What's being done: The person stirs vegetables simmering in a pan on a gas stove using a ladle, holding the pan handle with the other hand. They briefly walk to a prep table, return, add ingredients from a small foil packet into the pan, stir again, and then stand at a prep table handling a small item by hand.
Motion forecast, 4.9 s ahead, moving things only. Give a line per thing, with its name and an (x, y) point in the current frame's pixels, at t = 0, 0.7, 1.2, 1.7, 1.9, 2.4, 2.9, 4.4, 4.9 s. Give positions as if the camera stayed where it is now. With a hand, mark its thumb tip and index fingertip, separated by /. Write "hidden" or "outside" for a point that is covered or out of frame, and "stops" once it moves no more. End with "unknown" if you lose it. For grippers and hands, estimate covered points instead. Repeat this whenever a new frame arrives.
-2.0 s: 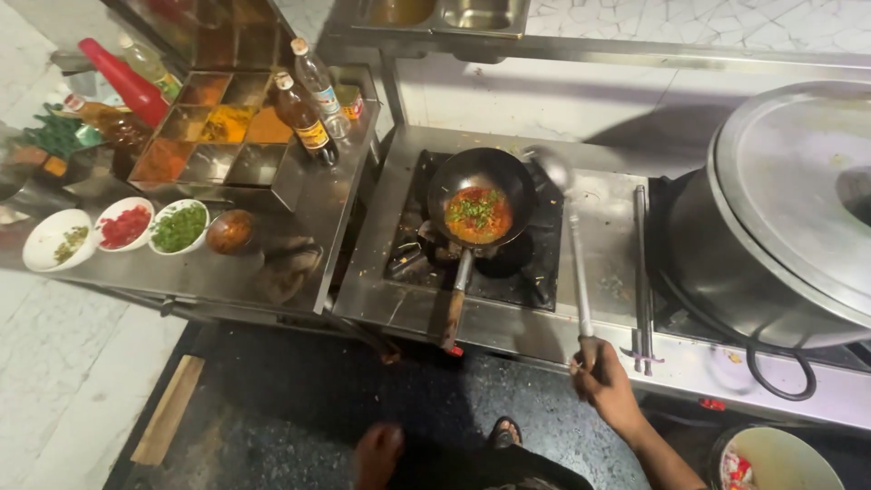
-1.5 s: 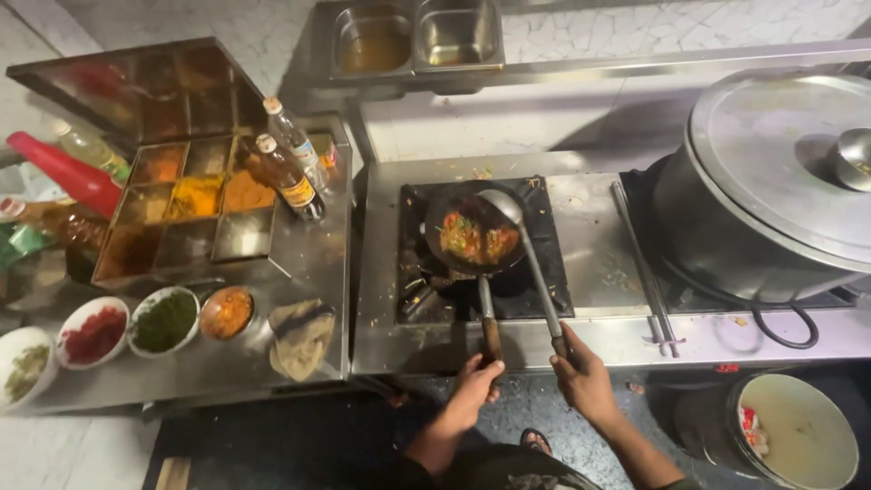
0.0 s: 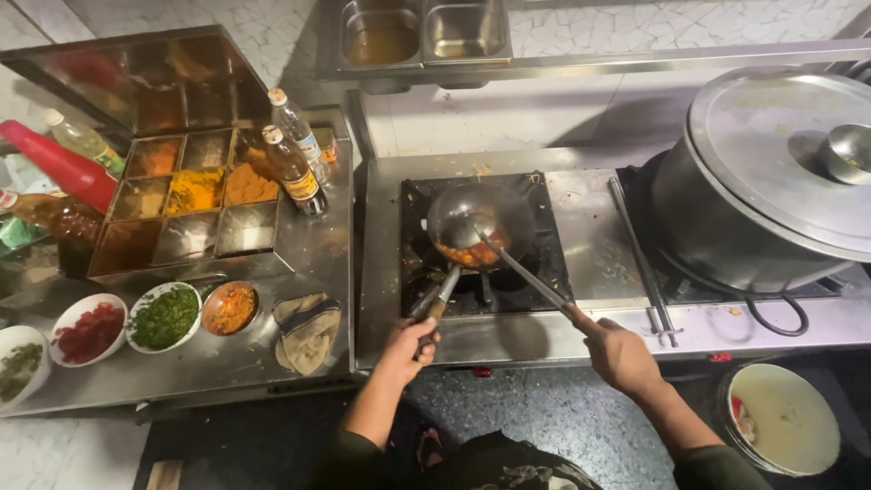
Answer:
long-handled steel ladle: (524, 272) (541, 274) (575, 293) (574, 292) (549, 265) (524, 257) (544, 257) (586, 238) (518, 268)
black wok with wooden handle: (479, 229) (495, 229) (506, 223) (499, 218) (491, 206) (489, 212) (502, 212) (501, 202) (474, 220)
left hand: (436, 321)/(434, 325) (491, 334)/(489, 341) (490, 338)/(494, 344) (489, 331)/(491, 337) (484, 320)/(482, 330) (485, 321)/(481, 333) (496, 321)/(500, 334) (501, 344)/(507, 354) (486, 330)/(480, 337)
right hand: (581, 342)/(570, 302) (569, 361)/(572, 324) (599, 386)/(595, 364) (618, 375)/(598, 363) (591, 334)/(570, 322) (557, 298)/(548, 292) (555, 338)/(563, 310) (633, 334)/(635, 299) (561, 347)/(563, 308)

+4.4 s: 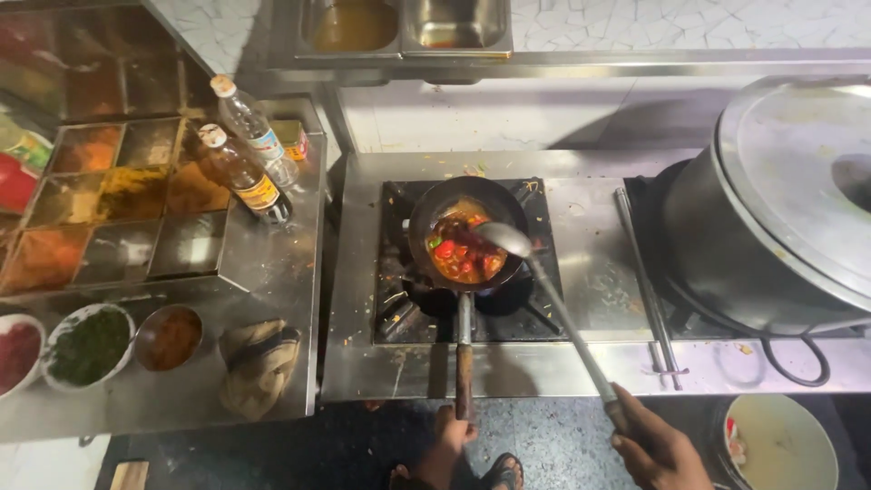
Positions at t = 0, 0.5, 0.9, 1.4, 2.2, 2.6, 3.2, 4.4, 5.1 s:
long-handled steel ladle: (561, 310) (481, 356) (467, 346) (482, 355) (489, 346) (477, 352) (467, 357) (458, 354) (463, 334)
black wok with wooden handle: (470, 238) (434, 284) (420, 303) (426, 286) (422, 295) (419, 286) (417, 283) (422, 286) (416, 291)
left hand: (469, 401)/(476, 411) (446, 419)/(440, 426) (403, 431)/(397, 427) (422, 410)/(418, 415) (413, 415)/(406, 414) (388, 398)/(387, 399) (423, 410)/(419, 413) (414, 412)/(408, 419) (394, 410)/(387, 417)
right hand: (613, 438)/(616, 390) (531, 456)/(533, 405) (484, 440)/(493, 395) (502, 481)/(514, 426) (495, 456)/(510, 406) (527, 446)/(517, 399) (501, 464)/(510, 419) (491, 478)/(502, 422) (484, 434)/(496, 387)

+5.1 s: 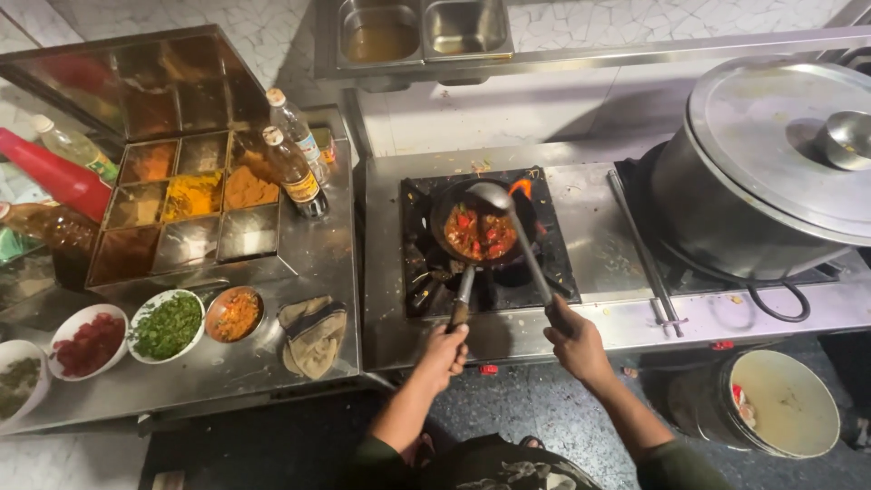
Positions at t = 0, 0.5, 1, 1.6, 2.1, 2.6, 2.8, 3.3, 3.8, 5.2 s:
long-handled steel ladle: (528, 252) (538, 277) (553, 246) (534, 275) (535, 254) (541, 267) (549, 278) (535, 251) (544, 282) (548, 278)
black wok with wooden handle: (482, 226) (486, 221) (496, 217) (480, 222) (476, 223) (482, 220) (489, 220) (481, 225) (483, 226) (502, 222)
left hand: (465, 327)/(458, 334) (497, 327)/(489, 333) (488, 319)/(479, 323) (480, 325)/(477, 330) (477, 328)/(467, 328) (455, 320)/(448, 324) (501, 328)/(492, 331) (457, 325)/(451, 329) (479, 331)/(474, 339) (512, 337)/(503, 344)
right hand: (549, 333)/(557, 295) (561, 375)/(568, 338) (559, 329)/(574, 294) (559, 366)/(564, 329) (551, 334)/(562, 302) (577, 350)/(578, 309) (575, 374)/(577, 337) (554, 326)/(561, 293) (573, 371)/(578, 334) (584, 361)/(587, 326)

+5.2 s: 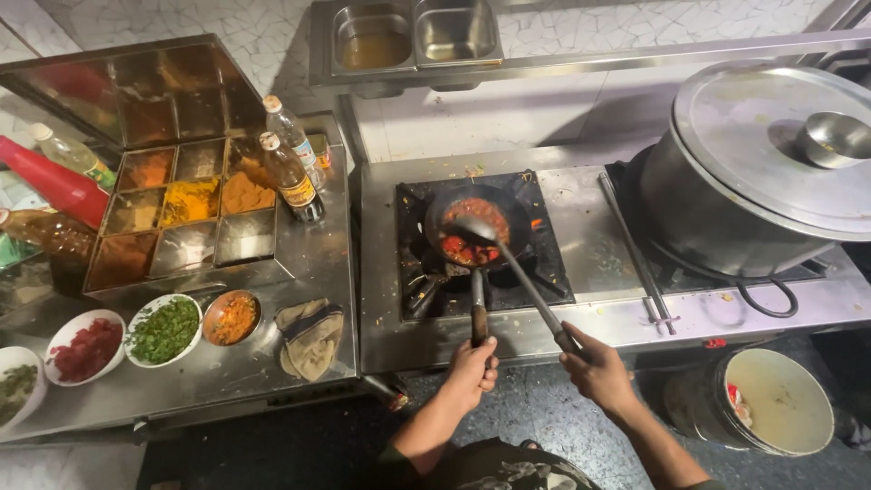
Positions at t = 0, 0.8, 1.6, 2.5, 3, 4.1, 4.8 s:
long-handled steel ladle: (524, 280) (516, 285) (498, 263) (498, 265) (516, 275) (526, 260) (527, 284)
black wok with wooden handle: (476, 229) (455, 235) (468, 231) (468, 235) (459, 239) (472, 236) (468, 244)
left hand: (493, 341)/(485, 349) (467, 349)/(465, 356) (433, 325)/(427, 328) (437, 332)/(431, 338) (482, 340)/(473, 345) (475, 340)/(467, 345) (487, 349)/(479, 355)
right hand: (563, 360)/(564, 325) (548, 375)/(550, 338) (548, 338)/(546, 298) (554, 334)/(548, 295) (551, 360)/(550, 328) (547, 339)/(556, 302) (556, 377)/(557, 342)

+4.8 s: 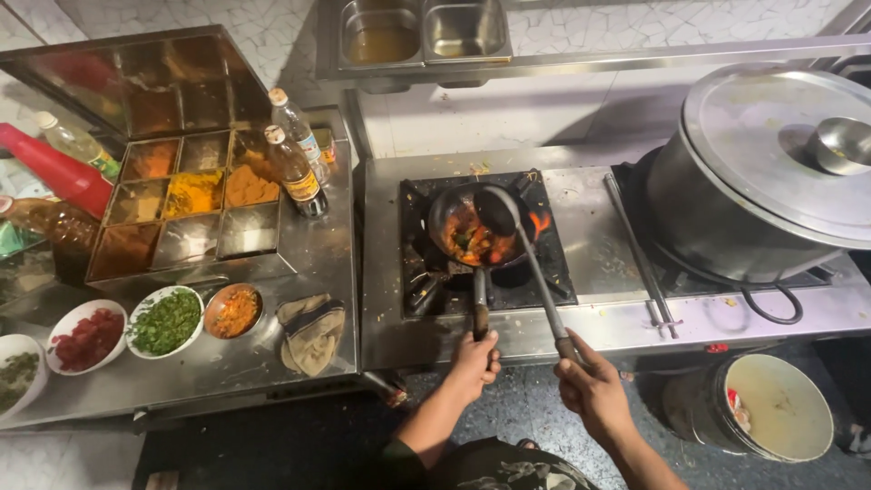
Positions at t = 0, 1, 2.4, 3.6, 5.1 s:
long-handled steel ladle: (536, 269) (548, 261) (527, 263) (527, 268) (519, 267)
left hand: (493, 333)/(485, 339) (494, 326)/(488, 332) (433, 318)/(428, 325) (490, 331)/(480, 338) (428, 330)/(423, 334)
right hand: (561, 362)/(564, 329) (568, 352)/(572, 318) (574, 340)/(565, 300) (554, 360)/(557, 325) (568, 341)/(557, 302)

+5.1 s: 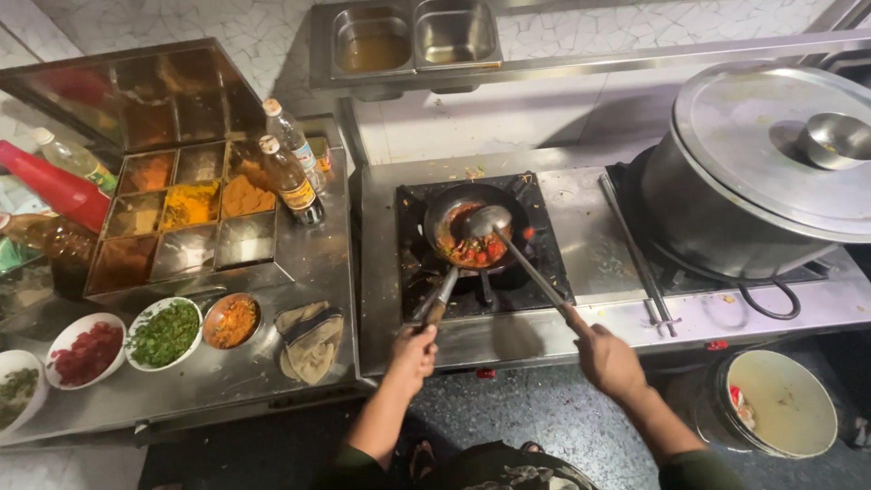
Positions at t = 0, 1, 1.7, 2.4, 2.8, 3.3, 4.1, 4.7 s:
long-handled steel ladle: (531, 269) (537, 266) (531, 259) (525, 258) (538, 274) (531, 262) (546, 248) (545, 277)
black wok with wooden handle: (475, 229) (482, 218) (490, 225) stops
left hand: (439, 330)/(433, 334) (466, 323)/(457, 326) (452, 322)/(445, 326) (460, 323)/(454, 329) (478, 329)/(472, 332) (466, 327)/(457, 333) (489, 331)/(475, 330) (504, 336)/(494, 338)
right hand: (578, 345)/(568, 306) (563, 349)/(567, 308) (575, 327)/(572, 289) (551, 329)/(556, 294) (568, 359)/(569, 323) (561, 334)/(564, 298) (559, 323)/(564, 293) (572, 370)/(576, 334)

